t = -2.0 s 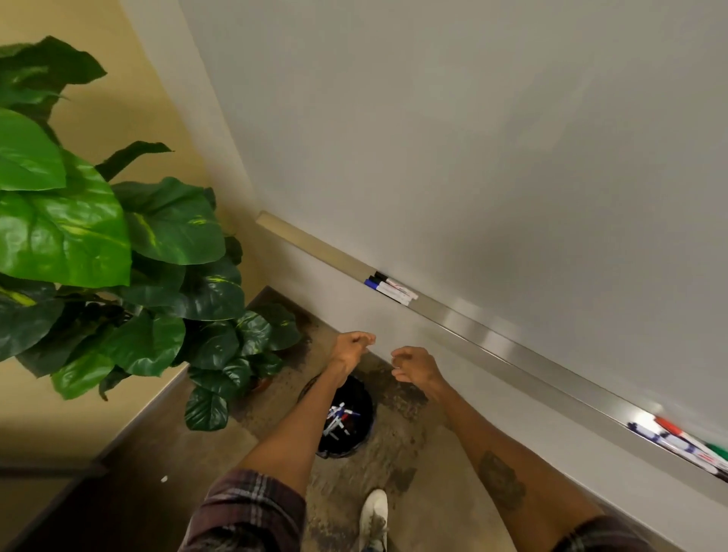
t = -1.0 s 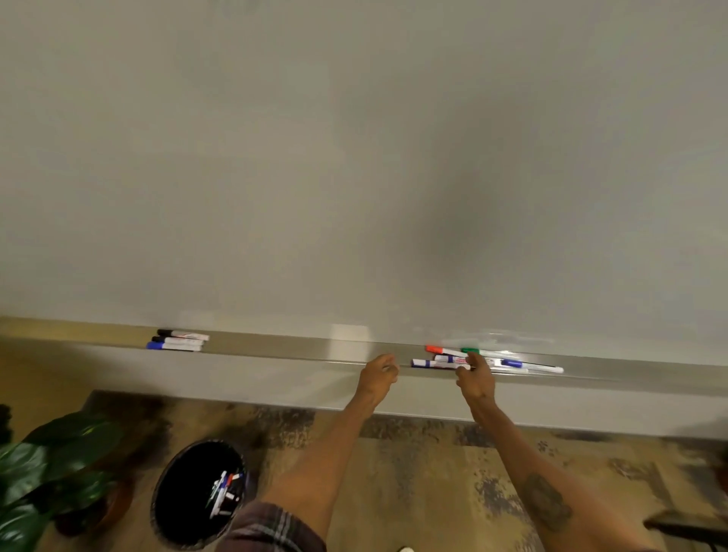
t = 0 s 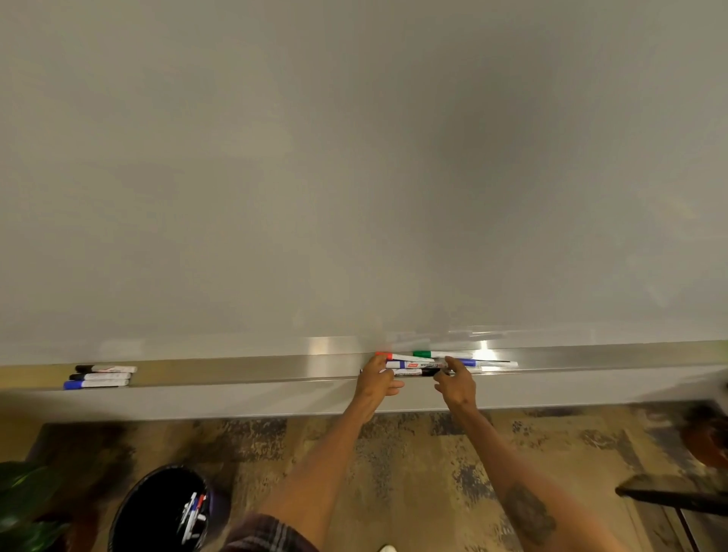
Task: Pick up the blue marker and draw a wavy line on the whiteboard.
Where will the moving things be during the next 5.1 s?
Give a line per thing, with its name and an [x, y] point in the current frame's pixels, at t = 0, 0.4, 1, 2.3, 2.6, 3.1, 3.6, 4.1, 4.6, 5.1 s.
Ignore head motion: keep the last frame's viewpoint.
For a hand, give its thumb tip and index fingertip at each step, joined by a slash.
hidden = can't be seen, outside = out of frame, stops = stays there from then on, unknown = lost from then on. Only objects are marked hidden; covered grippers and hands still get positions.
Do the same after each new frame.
white marker with blue-banded cap: [412, 364] [399, 351] [321, 334] outside outside outside outside [57, 102] outside outside
left hand: [390, 372]/[394, 358] [371, 352]/[371, 344] [294, 317]/[300, 315] outside outside outside outside outside outside outside
right hand: [439, 375]/[446, 363] [427, 355]/[426, 352] [298, 340]/[304, 336] outside outside outside outside [28, 96]/[25, 64] outside outside

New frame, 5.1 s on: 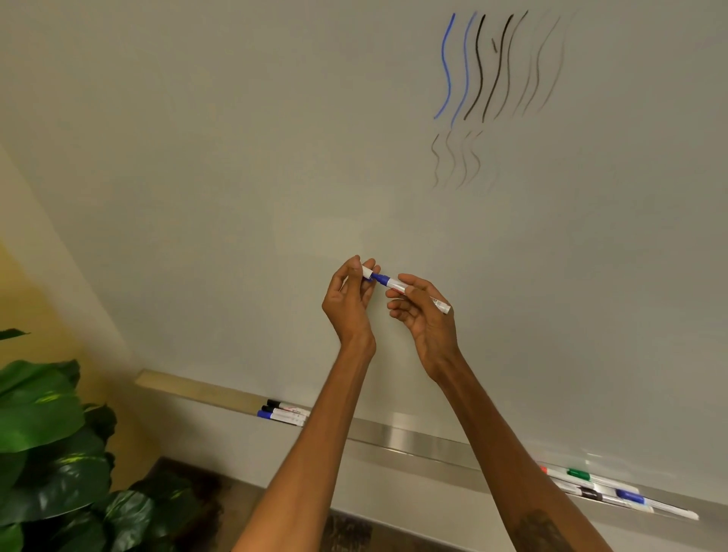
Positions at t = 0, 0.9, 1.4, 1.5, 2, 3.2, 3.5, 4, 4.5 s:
white marker with blue-banded cap: [404, 289] [305, 360] [249, 471] [255, 501] outside hidden hidden hidden hidden
left hand: [356, 269]/[357, 261] [273, 353]/[278, 347] [219, 473]/[230, 465] [212, 493]/[223, 485] [212, 521]/[221, 518] [473, 465]/[473, 463] [513, 475]/[506, 467] [529, 485]/[514, 470] [521, 472]/[517, 463]
right hand: [404, 289]/[397, 282] [309, 362]/[304, 357] [265, 478]/[263, 473] [270, 500]/[267, 495] [239, 516]/[250, 505] [520, 469]/[517, 460] [583, 500]/[585, 487] [582, 506]/[583, 490] [576, 481]/[578, 479]

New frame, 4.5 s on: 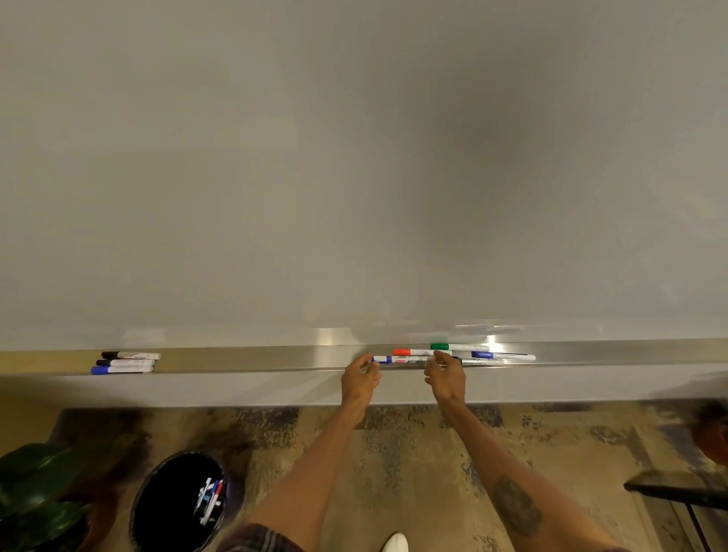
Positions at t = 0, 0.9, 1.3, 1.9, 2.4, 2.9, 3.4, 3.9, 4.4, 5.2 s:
white marker with blue-banded cap: [402, 360] [335, 322] [316, 299] [206, 81] outside outside outside [202, 144] [164, 197] [151, 249]
left hand: [378, 366]/[376, 356] [310, 317]/[318, 310] [240, 272]/[258, 269] outside outside outside outside outside [4, 177]/[14, 160] [44, 246]/[59, 234]
right hand: [430, 360]/[435, 355] [317, 329]/[316, 321] [289, 302]/[290, 308] [141, 48]/outside outside outside outside [115, 145]/[110, 127] [101, 203]/[91, 192] [86, 263]/[91, 252]

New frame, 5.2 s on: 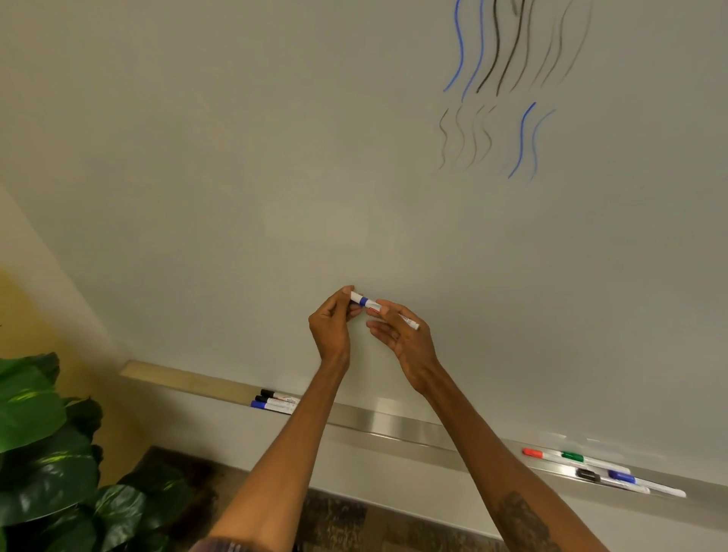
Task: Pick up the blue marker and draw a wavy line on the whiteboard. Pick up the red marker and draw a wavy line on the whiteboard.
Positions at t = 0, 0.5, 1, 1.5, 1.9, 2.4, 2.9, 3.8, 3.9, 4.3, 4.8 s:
white marker with blue-banded cap: [383, 311] [333, 367] [320, 399] [321, 417] [316, 417] [325, 417] [334, 419] stops
white marker with red cap: [553, 458] [553, 458] [553, 458] [553, 458] [553, 458] [553, 458] [553, 458] [553, 458] [555, 457] [553, 455] [516, 432]
left hand: [347, 295]/[351, 290] [304, 351]/[309, 348] [293, 394]/[295, 391] [289, 412]/[288, 402] [289, 419]/[287, 409] [323, 419]/[325, 408] [431, 436]/[431, 425] [541, 466]/[530, 443] [544, 467]/[533, 444] [535, 458]/[542, 451] [499, 414]/[497, 407]
right hand: [383, 310]/[377, 305] [343, 382]/[339, 371] [342, 402]/[336, 401] [341, 418]/[336, 417] [336, 420]/[332, 415] [365, 415]/[364, 406] [485, 443]/[483, 431] [591, 471]/[597, 460] [592, 469]/[597, 459] [592, 465]/[591, 459] [532, 446]/[532, 438]

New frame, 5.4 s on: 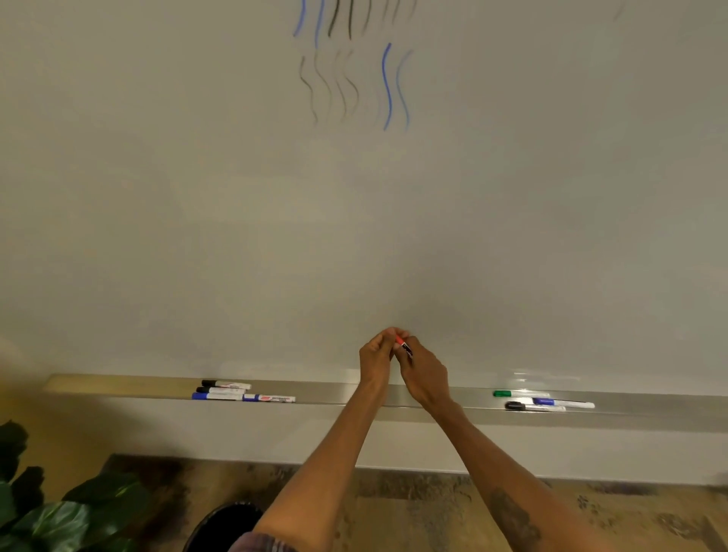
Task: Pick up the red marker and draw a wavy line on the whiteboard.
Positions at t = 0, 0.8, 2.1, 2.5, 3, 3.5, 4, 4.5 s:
white marker with red cap: [405, 346] [400, 292] [446, 92] [434, 158] [435, 182] [352, 232] [339, 261] [328, 273]
left hand: [394, 333]/[405, 335] [341, 255]/[352, 252] [280, 96]/[279, 84] [281, 98]/[274, 76] [282, 102]/[279, 75] [276, 211]/[281, 206] [290, 249]/[293, 242] [284, 264]/[288, 258]
right hand: [399, 343]/[398, 339] [400, 297]/[388, 301] [435, 93]/[444, 69] [433, 147]/[436, 132] [427, 183]/[427, 165] [353, 234]/[344, 230] [338, 261]/[332, 257] [323, 277]/[318, 270]

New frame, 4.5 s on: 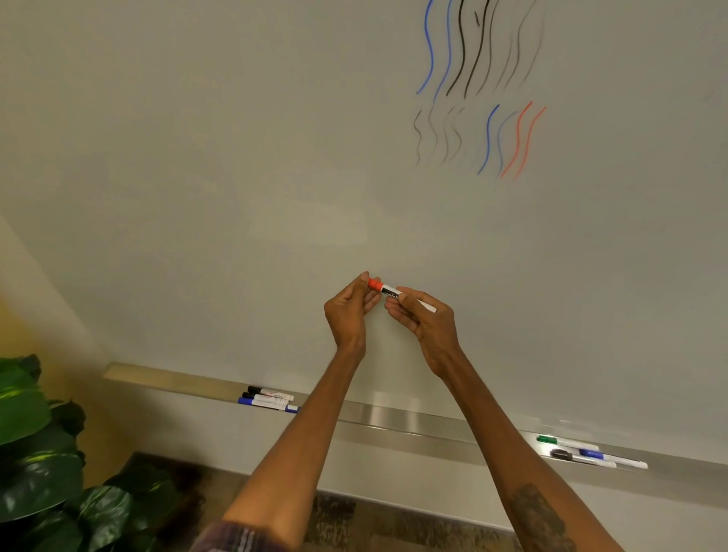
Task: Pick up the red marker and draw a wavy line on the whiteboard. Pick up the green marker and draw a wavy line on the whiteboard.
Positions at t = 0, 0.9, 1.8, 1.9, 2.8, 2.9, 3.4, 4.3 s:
white marker with red cap: [402, 296] [342, 370] [325, 406] [321, 408] [310, 406] stops
left hand: [366, 283]/[366, 278] [316, 355]/[317, 354] [282, 415]/[282, 413] [284, 417]/[283, 414] [342, 410]/[341, 408] [366, 412]/[365, 411] [479, 433]/[478, 427] [546, 448]/[547, 441]
right hand: [403, 298]/[396, 291] [358, 386]/[352, 375] [344, 411]/[337, 406] [341, 412]/[333, 407] [380, 412]/[369, 404] [404, 414]/[393, 406] [535, 444]/[529, 430] [588, 457]/[593, 444]

